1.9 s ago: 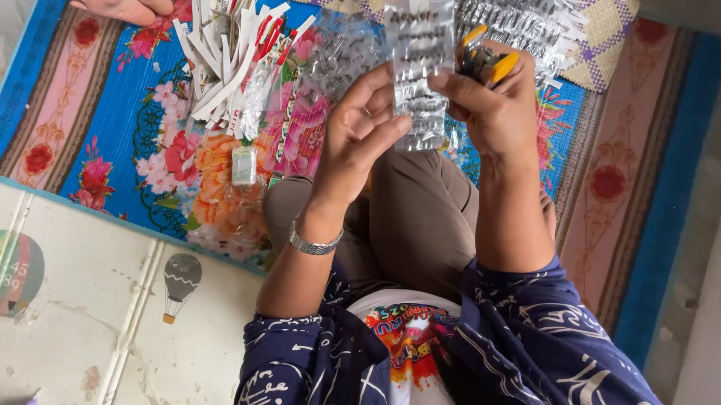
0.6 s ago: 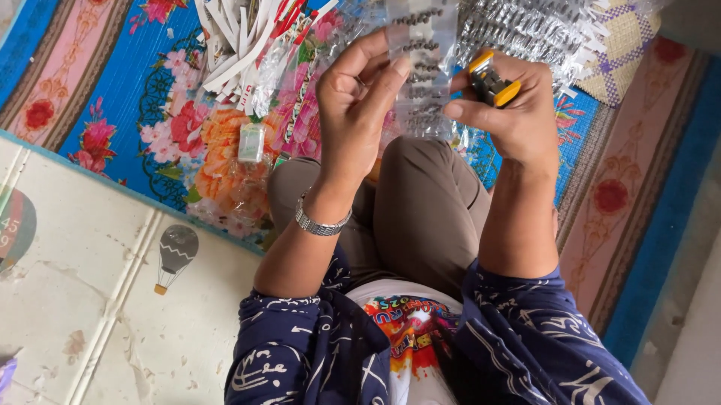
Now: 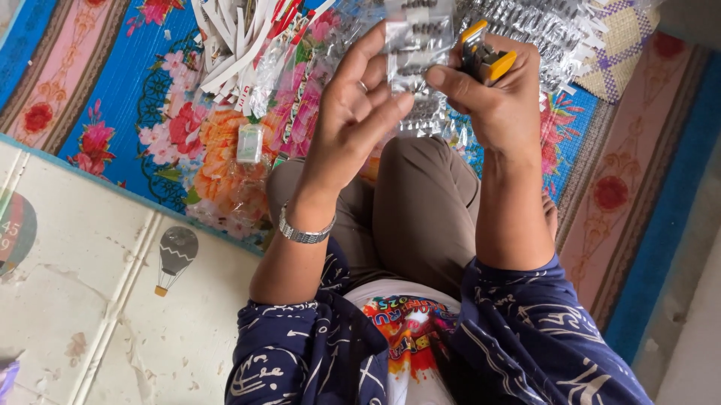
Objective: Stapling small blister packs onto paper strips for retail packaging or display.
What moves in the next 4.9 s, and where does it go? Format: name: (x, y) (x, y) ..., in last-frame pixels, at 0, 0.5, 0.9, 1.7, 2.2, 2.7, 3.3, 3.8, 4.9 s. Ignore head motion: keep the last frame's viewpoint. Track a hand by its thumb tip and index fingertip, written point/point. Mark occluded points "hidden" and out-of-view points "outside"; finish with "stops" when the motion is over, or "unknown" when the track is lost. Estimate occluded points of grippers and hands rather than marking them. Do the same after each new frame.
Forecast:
yellow stapler: (486, 54) (482, 45) (466, 94) (471, 88) (468, 163) (569, 26) (532, 80) (487, 80) (509, 57)
strip of stapled clear packets: (419, 63) (416, 81) (404, 74) (414, 73) (445, 143) outside (497, 60) (495, 66) (488, 59)
left hand: (405, 106)/(393, 23) (406, 109)/(381, 24) (391, 92)/(359, 14) (409, 115)/(379, 17) (433, 183)/(441, 107) (368, 97)/(367, 81) (376, 110)/(377, 99) (379, 109)/(382, 97) (386, 108)/(388, 97)
right hand: (436, 77)/(453, 70) (434, 66)/(447, 60) (437, 115)/(442, 102) (432, 105)/(443, 101) (489, 105)/(449, 117) (553, 3)/(550, 17) (520, 70)/(513, 80) (485, 86)/(485, 86) (499, 69)/(514, 56)

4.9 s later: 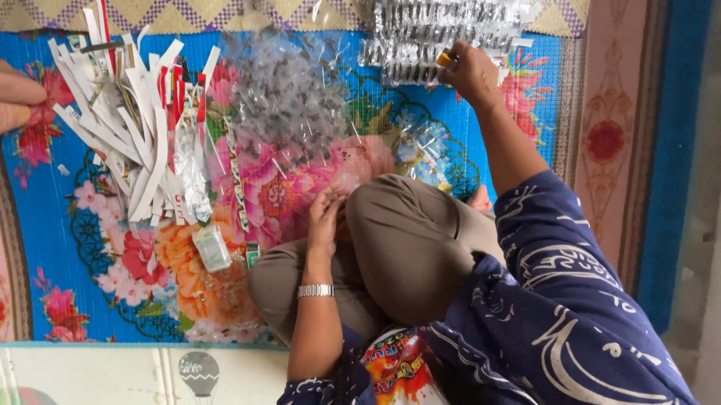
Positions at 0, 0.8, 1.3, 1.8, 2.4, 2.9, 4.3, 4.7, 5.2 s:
yellow stapler: (446, 60) (471, 96) (486, 119) (532, 139) (517, 182) (542, 175) (393, 314) (411, 268) hidden
white paper strip: hidden hidden hidden hidden hidden (176, 204) (369, 279) (373, 306) (385, 244)
left hand: (342, 200)/(339, 184) (343, 188)/(339, 171) (335, 189)/(333, 178) (348, 182)/(348, 172) (282, 252)/(278, 238) (180, 245)/(175, 239) (354, 355)/(353, 345) (339, 378)/(343, 369) (364, 304)/(363, 300)

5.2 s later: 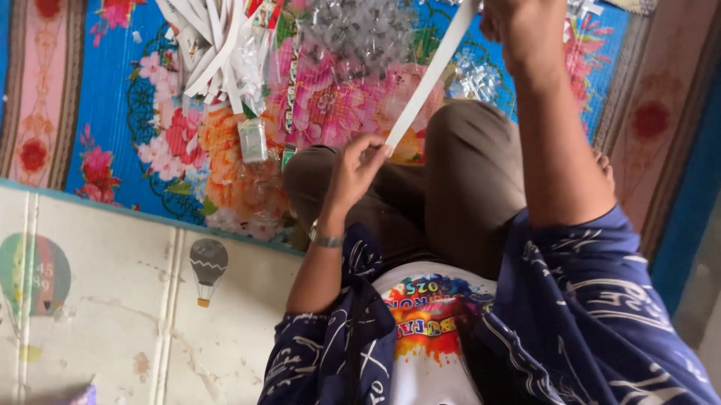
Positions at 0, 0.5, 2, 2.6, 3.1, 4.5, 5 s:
white paper strip: (431, 73) outside outside outside outside outside outside
left hand: (387, 150)/(387, 145) (374, 29)/(373, 22) outside outside outside outside outside

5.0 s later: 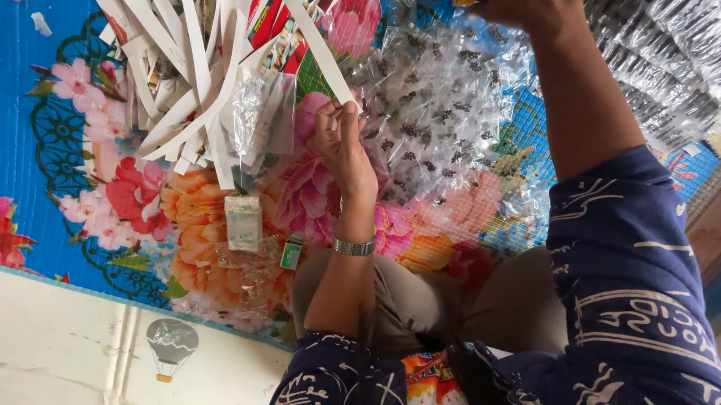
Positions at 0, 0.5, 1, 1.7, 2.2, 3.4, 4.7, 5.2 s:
yellow stapler: hidden hidden (491, 309) outside outside outside outside outside
white paper strip: (319, 47) (338, 49) (471, 234) outside outside outside outside outside
small clear packet: hidden (540, 41) (496, 279) outside outside outside outside outside
left hand: (354, 102)/(351, 102) (368, 116)/(365, 111) (447, 313)/(452, 293) outside outside outside outside outside

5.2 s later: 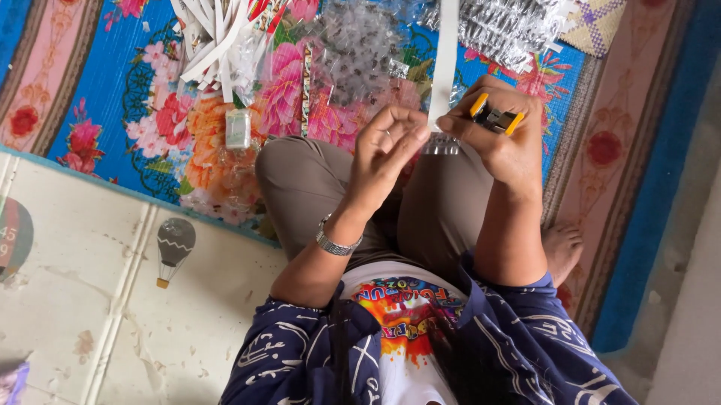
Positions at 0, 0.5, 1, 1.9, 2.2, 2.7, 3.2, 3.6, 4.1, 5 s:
yellow stapler: (496, 116) (490, 113) (486, 104) (481, 103) (478, 99) (473, 100) (486, 137) (485, 160) (484, 153) (447, 147)
white paper strip: (446, 58) (426, 59) (433, 66) (442, 59) (435, 58) (434, 61) (453, 104) (470, 102) (485, 102) (437, 68)
small clear packet: (440, 139) (434, 141) (434, 137) (432, 125) (428, 125) (430, 129) (449, 140) (461, 148) (470, 147) (431, 149)
left hand: (425, 136)/(425, 121) (423, 129)/(422, 127) (422, 126)/(421, 125) (425, 128)/(426, 118) (417, 127)/(418, 122) (418, 126)/(420, 123) (443, 136)/(443, 139) (458, 144)/(457, 148) (468, 145)/(467, 149) (437, 148)/(433, 131)
right hand: (439, 122)/(456, 126) (441, 127)/(450, 118) (441, 112)/(451, 114) (436, 103)/(449, 109) (432, 101)/(445, 107) (434, 105)/(445, 109) (478, 145)/(476, 144) (486, 171)/(477, 161) (476, 164)/(476, 150) (437, 154)/(439, 145)

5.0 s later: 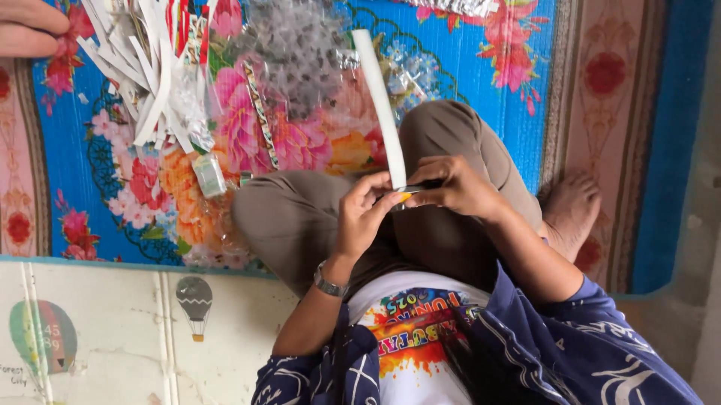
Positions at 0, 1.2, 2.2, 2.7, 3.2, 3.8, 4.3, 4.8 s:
yellow stapler: (416, 194) hidden hidden outside outside (316, 66) (412, 212) (450, 292)
white paper strip: (381, 107) (237, 7) (243, 9) (243, 12) (232, 21) (247, 81) (257, 241) (281, 281)
small clear packet: (400, 197) (277, 65) (285, 65) (284, 67) (281, 75) hidden hidden (342, 349)
small clear packet: hidden hidden hidden hidden outside (320, 124) (334, 251) (357, 314)
left hand: (406, 196)/(397, 174) (267, 50)/(248, 33) (272, 52)/(267, 38) (271, 52)/(269, 40) (267, 62)/(270, 48) (310, 135)/(303, 120) (315, 288)/(323, 280) (348, 332)/(338, 322)
right hand: (407, 206)/(407, 193) outside outside outside outside (328, 89)/(332, 78) (361, 247)/(374, 236) (373, 304)/(383, 296)

